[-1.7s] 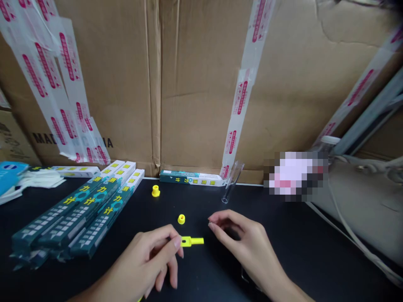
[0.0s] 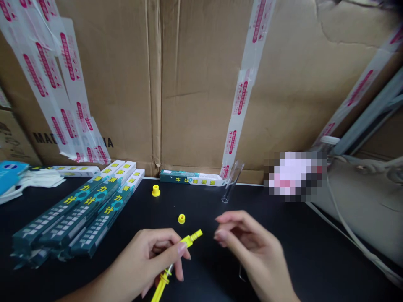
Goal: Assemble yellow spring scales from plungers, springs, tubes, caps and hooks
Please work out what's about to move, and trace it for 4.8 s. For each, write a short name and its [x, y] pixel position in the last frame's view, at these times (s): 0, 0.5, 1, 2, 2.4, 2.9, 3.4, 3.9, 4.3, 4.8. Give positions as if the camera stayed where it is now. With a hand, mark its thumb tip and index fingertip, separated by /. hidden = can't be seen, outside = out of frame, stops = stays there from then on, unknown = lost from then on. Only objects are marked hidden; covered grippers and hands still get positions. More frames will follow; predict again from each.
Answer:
yellow plunger rod assembly: [166, 273] [169, 283] [169, 275] [178, 270] [196, 245] [197, 239] [199, 241] [201, 242] [202, 244] [209, 232]
small metal spring: [196, 235] [201, 244] [197, 236] hidden hidden hidden hidden hidden hidden hidden
clear plastic tube: [232, 183] [233, 181] [225, 211] [223, 225] [235, 208] [232, 207] [226, 214] [226, 217] [218, 229] [230, 217]
left hand: [193, 244]/[187, 262] [192, 247]/[190, 269] [192, 243]/[188, 262] [196, 298]/[184, 239] [189, 293]/[192, 247] [195, 257]/[197, 267] [194, 262]/[182, 257] [193, 258]/[179, 251] [197, 264]/[184, 248] [193, 272]/[188, 230]
right hand: [215, 228]/[218, 219] [222, 193]/[227, 190] [210, 223]/[202, 216] [203, 238]/[198, 228] [221, 213]/[216, 205] [219, 214]/[211, 208] [213, 225]/[204, 219] [216, 223]/[206, 221] [200, 242]/[194, 236] [213, 224]/[209, 219]

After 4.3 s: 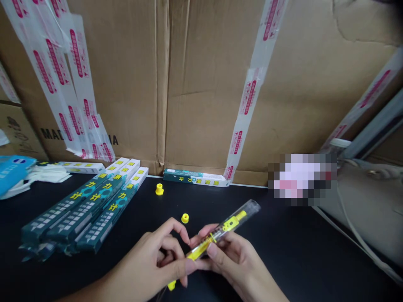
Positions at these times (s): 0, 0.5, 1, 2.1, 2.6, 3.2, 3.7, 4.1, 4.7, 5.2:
yellow plunger rod assembly: [207, 244] [214, 232] [220, 232] [213, 235] [210, 240] [206, 241] [202, 243] [184, 248] [183, 254] [174, 249]
clear plastic tube: [224, 230] [237, 218] [228, 227] [217, 231] [213, 237] [207, 237] [206, 239] [189, 246] [190, 252] [182, 245]
left hand: [201, 264]/[188, 247] [198, 273]/[192, 230] [186, 256]/[188, 251] [190, 273]/[186, 255] [176, 269]/[159, 273] unknown
right hand: [206, 243]/[199, 236] [219, 225]/[214, 219] [213, 237]/[204, 228] [193, 264]/[194, 242] [190, 264]/[192, 249] [198, 271]/[189, 252] [205, 253]/[201, 221] [217, 226]/[209, 215] [205, 249]/[207, 238] [209, 208]/[207, 205]

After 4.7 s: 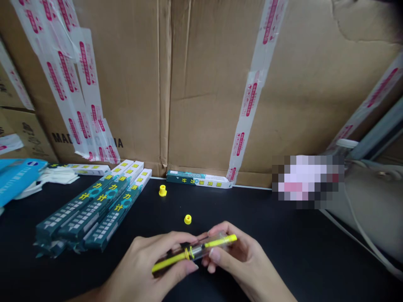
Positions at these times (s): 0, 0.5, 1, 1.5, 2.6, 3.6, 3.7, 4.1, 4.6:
yellow plunger rod assembly: [185, 254] [176, 249] [169, 251] [165, 248] [170, 255] [169, 260] [169, 260] [169, 261] [169, 257]
clear plastic tube: [192, 253] [185, 246] [178, 248] [171, 247] [178, 254] [177, 259] [177, 259] [177, 261] [177, 256]
large yellow flanged cap: [162, 191] [162, 191] [161, 192] [218, 213] [221, 248] [219, 253] [220, 252] [213, 257] [213, 250]
left hand: [192, 261]/[198, 246] [187, 250]/[196, 235] [170, 247]/[190, 237] [171, 241]/[186, 240] [178, 253]/[187, 253] [178, 257]/[188, 256] [179, 259]/[189, 258] [179, 259]/[189, 258] [178, 252]/[189, 251]
right hand: [207, 249]/[208, 239] [211, 209]/[210, 206] [159, 190]/[159, 183] [210, 210]/[208, 201] [223, 255]/[212, 239] [218, 259]/[217, 249] [218, 259]/[218, 247] [222, 259]/[215, 251] [223, 251]/[216, 237]

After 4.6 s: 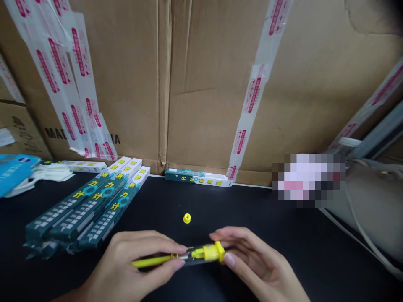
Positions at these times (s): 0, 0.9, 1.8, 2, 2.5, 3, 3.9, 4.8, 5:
yellow plunger rod assembly: [167, 258] [161, 245] [164, 252] [164, 252] [166, 254] [164, 260] [166, 263] [166, 259] [167, 257]
clear plastic tube: [175, 258] [170, 242] [172, 250] [171, 251] [174, 253] [173, 259] [174, 262] [174, 258] [175, 256]
large yellow flanged cap: [213, 252] [207, 230] [210, 242] [210, 242] [211, 246] [214, 252] [216, 257] [216, 251] [214, 246]
small yellow screw cap: [187, 218] hidden [222, 240] [221, 240] [222, 245] [222, 251] [224, 255] [223, 248] [223, 243]
left hand: [176, 252]/[188, 252] [172, 242]/[182, 240] [174, 248]/[186, 249] [173, 247]/[184, 248] [176, 251]/[187, 253] [177, 255]/[190, 261] [179, 257]/[190, 262] [175, 255]/[191, 256] [169, 248]/[188, 249]
right hand: [224, 252]/[216, 237] [212, 227]/[198, 223] [221, 239]/[215, 238] [218, 241]/[212, 239] [218, 243]/[218, 241] [222, 236]/[224, 264] [224, 243]/[227, 271] [224, 241]/[221, 259] [222, 245]/[214, 237]

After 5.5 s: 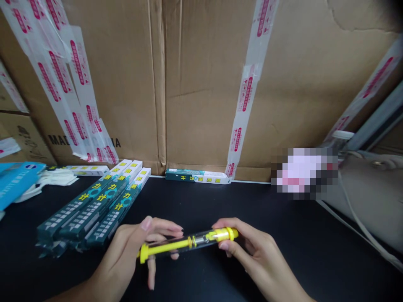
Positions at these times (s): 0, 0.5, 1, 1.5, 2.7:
yellow plunger rod assembly: [183, 244] [180, 251] [176, 251] [173, 244] [175, 269]
clear plastic tube: [188, 243] [184, 250] [180, 250] [177, 243] [183, 263]
large yellow flanged cap: [224, 235] [222, 240] [219, 242] [214, 233] [213, 237]
small yellow screw cap: [234, 233] [232, 238] [230, 242] [225, 231] [224, 229]
left hand: [154, 215]/[177, 233] [161, 209]/[182, 240] [154, 205]/[180, 250] [157, 206]/[178, 238] [152, 268]/[176, 277]
right hand: [216, 237]/[212, 230] [214, 246]/[209, 238] [209, 257]/[218, 239] [219, 239]/[216, 228] [219, 241]/[216, 224]

